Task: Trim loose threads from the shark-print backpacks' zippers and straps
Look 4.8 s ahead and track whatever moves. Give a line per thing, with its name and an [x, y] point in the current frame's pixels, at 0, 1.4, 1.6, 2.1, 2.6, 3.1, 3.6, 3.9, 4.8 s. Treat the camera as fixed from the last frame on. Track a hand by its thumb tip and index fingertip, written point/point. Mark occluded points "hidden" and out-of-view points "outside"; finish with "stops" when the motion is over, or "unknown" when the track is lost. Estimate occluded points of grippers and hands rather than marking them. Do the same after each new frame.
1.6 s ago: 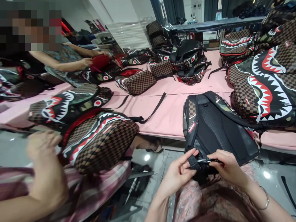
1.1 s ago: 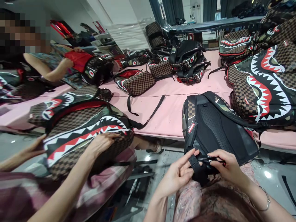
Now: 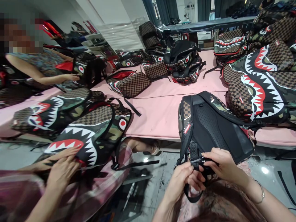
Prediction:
black-backed checkered camo backpack: [213, 131] [208, 136] [203, 134] [199, 133] [197, 131] [190, 132] [186, 132] stops
thread snips with red ribbon: [202, 160] [200, 128] [201, 127] [196, 128] [195, 126] [190, 120] [187, 120] [185, 117] [180, 119]
left hand: [195, 167]/[202, 170] [186, 130]/[184, 127] [183, 128]/[185, 127] [183, 128]/[185, 125] [181, 129]/[184, 126] [178, 135]/[180, 126] [172, 136]/[177, 126] [170, 137]/[177, 127] [173, 135]/[178, 128]
right hand: [206, 163]/[202, 158] [200, 129]/[200, 130] [200, 128]/[200, 129] [194, 129]/[196, 129] [195, 128]/[195, 128] [191, 121]/[191, 122] [187, 121]/[189, 121] [184, 119]/[186, 118] [179, 122]/[181, 122]

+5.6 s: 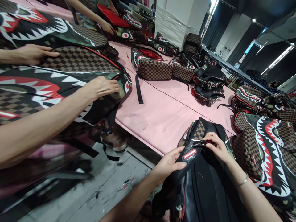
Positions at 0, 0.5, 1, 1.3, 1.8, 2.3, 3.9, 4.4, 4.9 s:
black-backed checkered camo backpack: [207, 173] [207, 171] [207, 172] [208, 175] [215, 180] [220, 183] [214, 188] [219, 183] [228, 189]
thread snips with red ribbon: [203, 143] [204, 148] [200, 152] [200, 154] [214, 167] [217, 175] [250, 184] [276, 211] outside
left hand: [187, 165]/[191, 147] [186, 165]/[192, 149] [191, 169]/[196, 150] [194, 172]/[198, 149] [209, 172]/[209, 150] [212, 175]/[209, 152] unknown
right hand: [206, 144]/[203, 141] [206, 149]/[202, 146] [202, 155]/[197, 151] [203, 157]/[198, 154] [221, 175]/[217, 166] [220, 183]/[218, 172] [249, 187]/[245, 186] [273, 202]/[267, 203] outside/[249, 211]

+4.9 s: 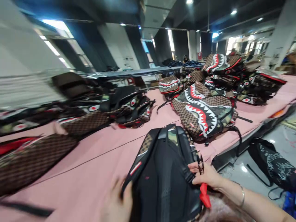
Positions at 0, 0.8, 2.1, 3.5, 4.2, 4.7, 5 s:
black-backed checkered camo backpack: [164, 179] [159, 177] [158, 176] [159, 174] [159, 176] stops
thread snips with red ribbon: [201, 165] [198, 182] [196, 169] [195, 166] [193, 181] [201, 164] [197, 182]
left hand: [134, 185]/[132, 178] [180, 184]/[184, 184] [166, 183]/[174, 192] [175, 175]/[176, 180] [175, 174]/[176, 182] [172, 177]/[175, 184] [173, 177]/[174, 183]
right hand: [191, 185]/[187, 169] [188, 196]/[186, 183] [195, 174]/[192, 173] [195, 169]/[192, 167] [189, 186]/[186, 183] [192, 170]/[194, 175] [188, 188]/[189, 184]

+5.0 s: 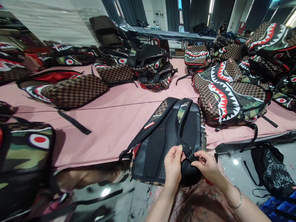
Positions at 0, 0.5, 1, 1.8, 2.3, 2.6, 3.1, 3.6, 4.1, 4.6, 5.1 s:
thread snips with red ribbon: [203, 160] [201, 156] [199, 157] [199, 155] [211, 157] [212, 160] [201, 165] [198, 152] [200, 156] [203, 153] [205, 159]
left hand: [183, 147]/[183, 152] [186, 162]/[187, 158] [188, 157]/[190, 158] [189, 155]/[190, 158] [189, 151]/[190, 160] [203, 158]/[196, 164] [182, 143]/[182, 146] [185, 156]/[183, 151] [187, 153]/[188, 155] [194, 159]/[191, 158] [196, 160]/[195, 159]
right hand: [193, 162]/[195, 158] [190, 160]/[195, 160] [189, 160]/[193, 161] [198, 157]/[199, 158] [206, 162]/[203, 155] [206, 161]/[203, 158] [198, 160]/[195, 161] [190, 156]/[190, 156] [193, 158]/[194, 159] [195, 157]/[197, 153] [205, 161]/[201, 158]

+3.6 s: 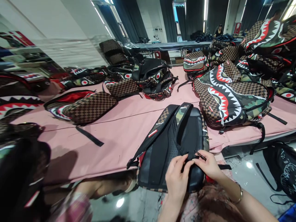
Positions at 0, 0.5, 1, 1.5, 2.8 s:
thread snips with red ribbon: [201, 156] [203, 160] [206, 157] [208, 163] [206, 163]
left hand: [187, 161]/[186, 156] [190, 158]/[191, 160] [197, 164]/[194, 163] [199, 165]/[198, 164] [185, 151]/[198, 160]
right hand: [193, 161]/[194, 161] [196, 163]/[198, 164] [199, 162]/[200, 157] [208, 165]/[204, 163] [211, 166]/[207, 161]

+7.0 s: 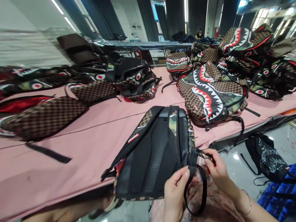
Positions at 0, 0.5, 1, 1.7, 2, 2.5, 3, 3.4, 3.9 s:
thread snips with red ribbon: [206, 157] [197, 164] [218, 150] [192, 169] [193, 165] [193, 161] [193, 159] [195, 167] [189, 157]
left hand: [190, 171]/[190, 167] [189, 171]/[190, 168] [204, 190]/[207, 189] [177, 180]/[179, 185] [169, 181]/[173, 182] [168, 186]/[172, 184] [179, 163]/[175, 175] [170, 157]/[169, 164] [173, 156]/[173, 163]
right hand: [205, 159]/[201, 154] [202, 167]/[198, 163] [216, 152]/[214, 149] [191, 168]/[185, 167] [190, 169]/[185, 163] [187, 174]/[181, 174] [189, 161]/[185, 156] [190, 167]/[191, 169] [192, 158]/[188, 155]

